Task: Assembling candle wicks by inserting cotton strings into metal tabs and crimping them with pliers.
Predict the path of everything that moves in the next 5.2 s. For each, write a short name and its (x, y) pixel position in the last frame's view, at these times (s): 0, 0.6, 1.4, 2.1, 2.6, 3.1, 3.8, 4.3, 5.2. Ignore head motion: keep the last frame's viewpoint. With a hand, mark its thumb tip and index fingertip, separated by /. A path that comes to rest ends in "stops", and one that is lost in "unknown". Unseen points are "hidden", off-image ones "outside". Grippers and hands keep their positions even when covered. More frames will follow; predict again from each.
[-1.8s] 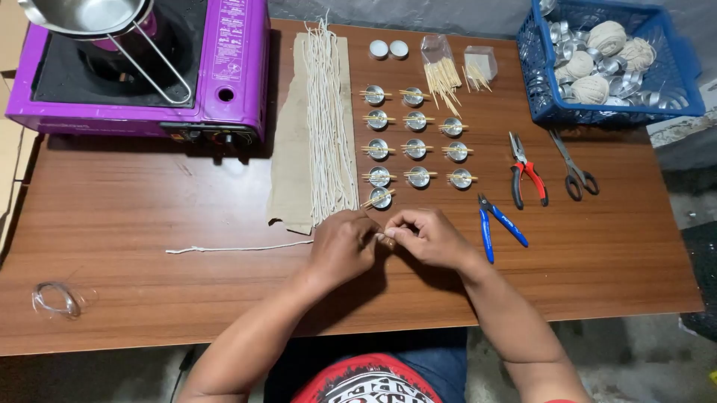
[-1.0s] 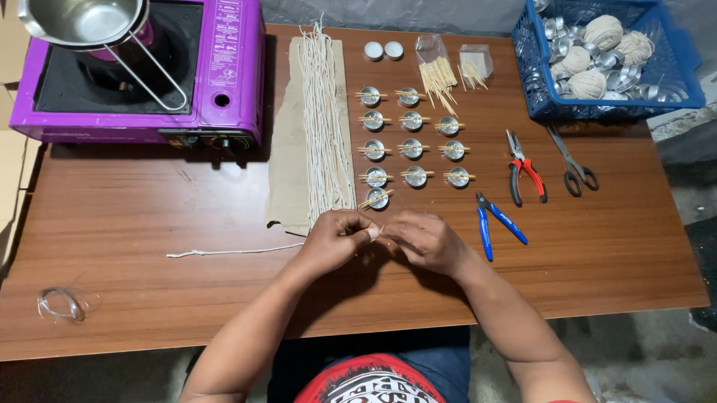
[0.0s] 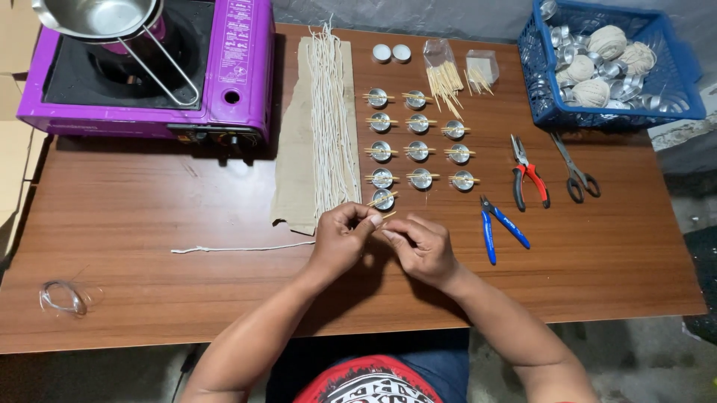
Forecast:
wooden toothpick wick holder: (381, 219) (380, 242) (382, 222) (382, 241) (383, 226) (384, 226) (378, 247) (391, 231) (386, 224)
left hand: (378, 216)/(380, 215) (377, 239)/(378, 242) (380, 218)/(381, 222) (375, 240)/(373, 242) (385, 223)/(389, 225) (384, 224)/(386, 223) (383, 239)/(383, 239) (389, 235)/(395, 228) (388, 231)/(389, 225)
right hand: (387, 230)/(382, 230) (389, 236)/(384, 236) (387, 232)/(384, 230) (390, 238)/(387, 238) (391, 229)/(389, 228) (393, 224)/(389, 220) (390, 236)/(385, 236) (399, 225)/(396, 225) (396, 224)/(393, 217)

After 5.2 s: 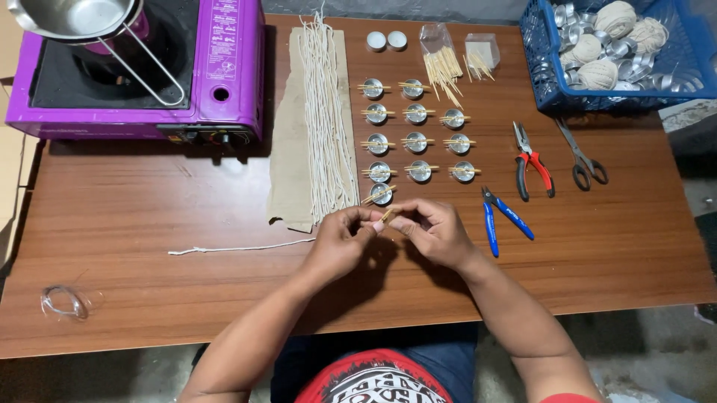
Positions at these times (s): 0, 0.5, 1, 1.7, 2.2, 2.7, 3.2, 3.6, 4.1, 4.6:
wooden toothpick wick holder: (383, 219) (380, 219) (385, 224) (390, 227) (397, 233) (386, 221) stops
blue-handled wire cutters: (499, 215) (499, 215) (499, 215) (499, 215) (497, 210) (517, 215) (415, 265) (412, 262) (411, 261) (433, 245)
left hand: (385, 227)/(387, 220) (380, 220)/(382, 214) (385, 226)/(385, 219) (387, 231)/(390, 227) (394, 238)/(397, 236) (384, 222)/(387, 220) stops
right hand: (393, 220)/(390, 212) (398, 220)/(390, 211) (394, 216)/(393, 213) (414, 212)/(413, 191) (478, 230)/(512, 197) (510, 226)/(520, 208) (425, 266)/(401, 257) (421, 260)/(398, 253) (419, 258)/(399, 253) (436, 256)/(429, 238)

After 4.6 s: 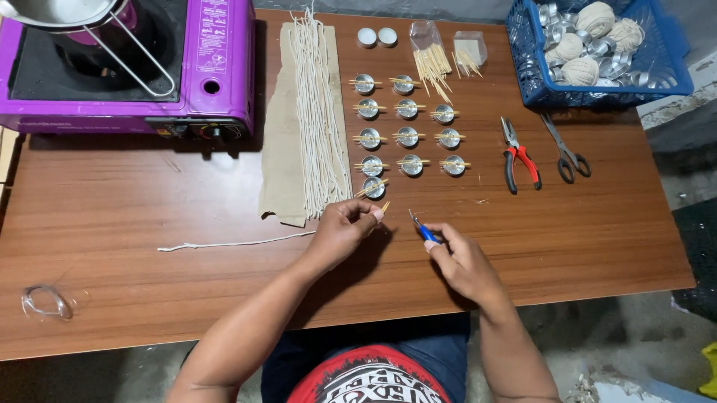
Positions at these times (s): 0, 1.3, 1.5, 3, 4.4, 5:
wooden toothpick wick holder: (381, 212) (376, 203) (375, 200) (385, 207) (383, 202) (395, 222)
blue-handled wire cutters: (429, 235) (459, 222) stops
red and black needle-nose pliers: (515, 152) (525, 155) (544, 134) (429, 213) (425, 213) (419, 201)
left hand: (380, 213)/(382, 211) (376, 207)/(379, 206) (374, 204)/(377, 203) (381, 207)/(380, 201) (379, 210)/(382, 203) (394, 231)/(394, 224)
right hand: (431, 247)/(424, 230) (520, 162)/(528, 170) (537, 146)/(546, 151) (426, 241)/(432, 226) (422, 237)/(431, 223) (409, 223)/(408, 216)

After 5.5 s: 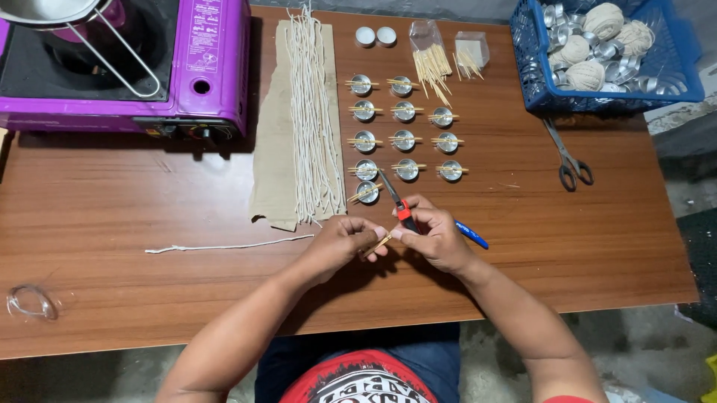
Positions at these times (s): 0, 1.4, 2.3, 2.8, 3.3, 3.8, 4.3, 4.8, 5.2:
wooden toothpick wick holder: (380, 243) (366, 206) (367, 206) (367, 209) (364, 206) (364, 207) (361, 206) (358, 200) (360, 200)
red and black needle-nose pliers: (404, 214) (408, 224) (404, 225) (405, 229) (406, 225) (407, 227) (405, 224) (410, 216) (410, 216)
left hand: (385, 233)/(388, 235) (365, 212)/(365, 205) (364, 209)/(365, 204) (367, 212)/(368, 205) (365, 211)/(366, 204) (367, 214)/(367, 208) (368, 214)/(368, 206) (362, 206)/(361, 199) (361, 206)/(360, 198)
right hand: (396, 236)/(400, 235) (398, 254)/(400, 242) (398, 243)/(406, 244) (400, 245)/(410, 247) (390, 233)/(410, 240) (391, 234)/(413, 244) (391, 239)/(411, 240) (402, 228)/(414, 228) (402, 223)/(413, 225)

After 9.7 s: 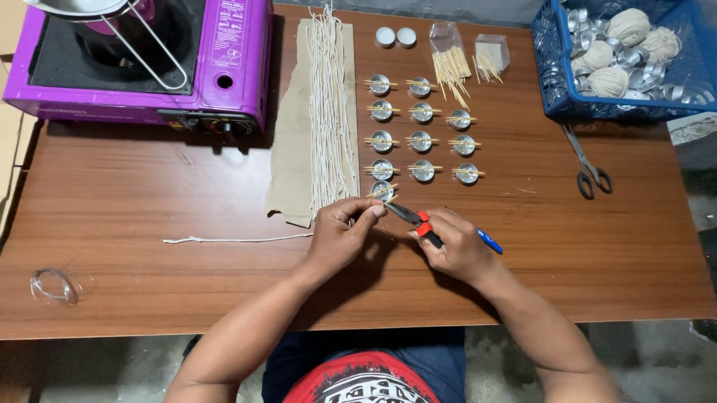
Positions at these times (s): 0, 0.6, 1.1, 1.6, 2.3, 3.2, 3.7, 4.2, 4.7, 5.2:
wooden toothpick wick holder: (383, 205) (391, 229) (393, 238) (395, 237) (386, 206) stops
red and black needle-nose pliers: (423, 225) (432, 230) (430, 237) (429, 239) (459, 204) (417, 225) stops
left hand: (381, 207)/(385, 202) (386, 227)/(392, 230) (391, 239)/(394, 240) (392, 240)/(396, 238) (387, 211)/(387, 200) (380, 209)/(378, 203) (385, 214)/(382, 207) stops
right hand: (414, 234)/(424, 236) (425, 242)/(434, 243) (423, 244)/(435, 247) (420, 244)/(437, 251) (448, 231)/(463, 223) (411, 250)/(423, 244) (409, 245)/(425, 244) stops

